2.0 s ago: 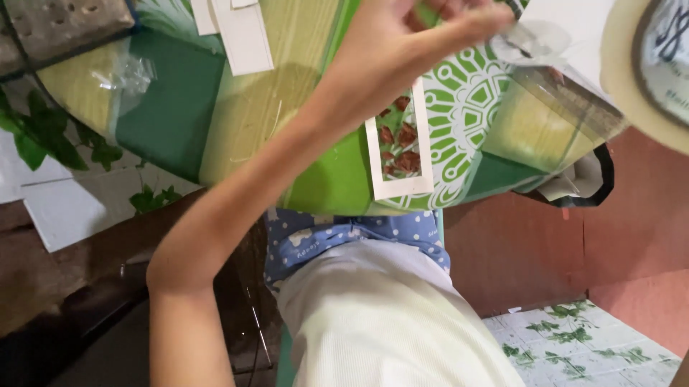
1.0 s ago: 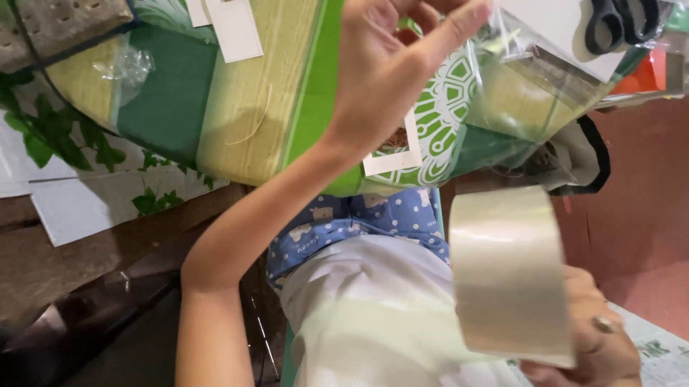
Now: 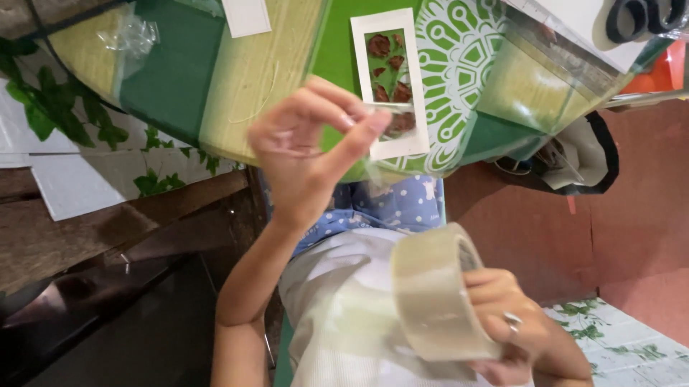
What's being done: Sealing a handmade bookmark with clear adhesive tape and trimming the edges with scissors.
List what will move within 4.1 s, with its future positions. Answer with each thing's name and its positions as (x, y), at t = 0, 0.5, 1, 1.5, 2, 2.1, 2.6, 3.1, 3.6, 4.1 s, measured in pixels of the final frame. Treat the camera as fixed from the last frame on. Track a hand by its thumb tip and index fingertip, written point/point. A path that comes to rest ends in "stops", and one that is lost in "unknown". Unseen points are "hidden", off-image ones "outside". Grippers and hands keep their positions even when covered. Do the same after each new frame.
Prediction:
roll of clear adhesive tape: (441, 295) (352, 246) (354, 207) (354, 207) (370, 216) (373, 222) (394, 272) (385, 262) (401, 214) (406, 192)
left hand: (376, 127)/(355, 136) (352, 207)/(335, 209) (379, 227)/(367, 235) (370, 234)/(363, 241) (371, 252)/(362, 235) (375, 259)/(362, 250) (385, 314)/(360, 275) (352, 317)/(395, 210) (393, 266)/(401, 191) (405, 252)/(403, 182)
right hand: (479, 361)/(444, 337) (381, 269)/(373, 263) (390, 237)/(396, 216) (380, 233)/(385, 242) (401, 252)/(390, 246) (414, 242)/(406, 235) (462, 183)/(455, 177) (455, 66)/(430, 60) (430, 62)/(427, 38) (423, 48)/(429, 26)

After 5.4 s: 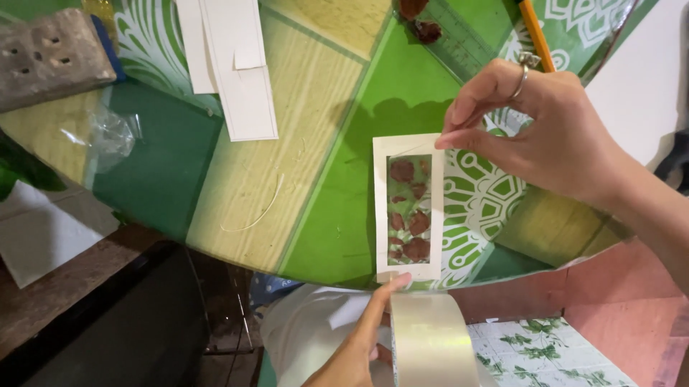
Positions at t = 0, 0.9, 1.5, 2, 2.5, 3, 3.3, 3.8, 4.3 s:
left hand: (409, 381)/(410, 277) (417, 380)/(409, 276) (425, 386)/(411, 279) (426, 385)/(413, 278) (424, 384)/(411, 278) (426, 386)/(413, 278) stops
right hand: (451, 140)/(462, 119) (450, 140)/(462, 120) (446, 142)/(456, 122) (445, 141)/(456, 118) (445, 139)/(458, 118) (442, 135)/(454, 118) (436, 131)/(458, 105) (448, 130)/(459, 105) (465, 169)/(421, 160)

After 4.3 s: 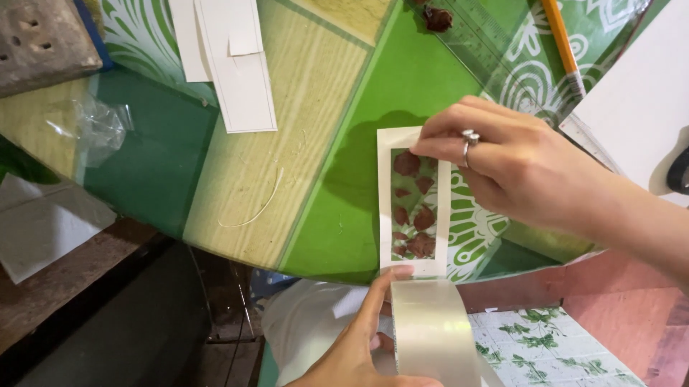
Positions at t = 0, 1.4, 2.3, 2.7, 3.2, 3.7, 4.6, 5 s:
left hand: (431, 386)/(413, 273) outside/(419, 281) (424, 386)/(417, 274) (427, 386)/(417, 273) (429, 386)/(416, 279) (425, 376)/(420, 273) (418, 367)/(417, 269) (421, 367)/(416, 269)
right hand: (467, 162)/(422, 154) (432, 144)/(411, 137) (507, 239)/(485, 253) (479, 275)/(440, 245) (480, 279)/(438, 244) (508, 266)/(463, 249) (433, 167)/(358, 143) (411, 171)/(355, 138)

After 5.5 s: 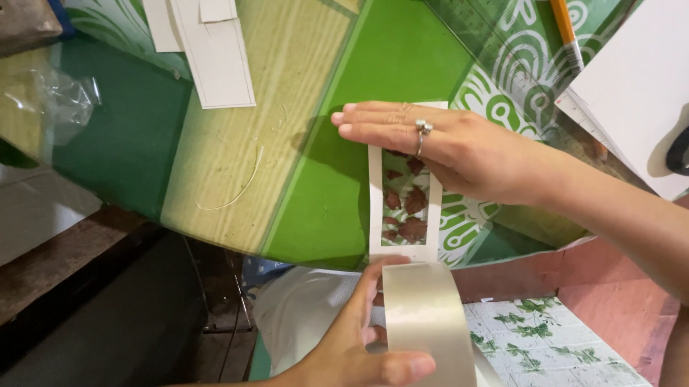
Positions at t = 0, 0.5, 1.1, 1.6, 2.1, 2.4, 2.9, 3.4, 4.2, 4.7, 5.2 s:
left hand: (414, 362)/(414, 263) (410, 355)/(412, 259) (411, 355)/(413, 260) (411, 358)/(414, 261) (411, 357)/(413, 260) (409, 353)/(414, 260) stops
right hand: (436, 165)/(347, 133) (471, 171)/(405, 129) (439, 189)/(383, 134) (435, 202)/(383, 135) (432, 218)/(379, 152) (431, 219)/(376, 162) (473, 175)/(400, 139) (451, 218)/(396, 162) (451, 237)/(398, 187) (437, 245)/(384, 195) (438, 247)/(382, 208)

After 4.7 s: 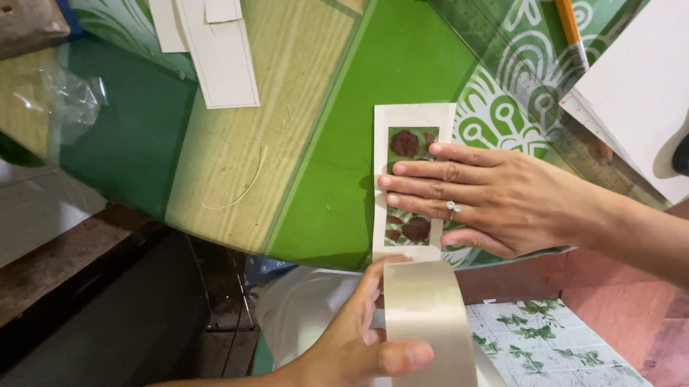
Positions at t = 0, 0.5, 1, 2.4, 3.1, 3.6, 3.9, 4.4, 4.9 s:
left hand: (410, 348)/(416, 262) (413, 351)/(416, 263) (413, 348)/(418, 264) (422, 382)/(401, 259) (419, 376)/(412, 272) (427, 383)/(410, 275) (428, 377)/(404, 276) (422, 372)/(405, 276) (420, 368)/(406, 283)
right hand: (443, 247)/(389, 195) (444, 249)/(387, 209) (441, 251)/(386, 221) (420, 205)/(380, 148) (418, 205)/(380, 146) (419, 207)/(381, 148) stops

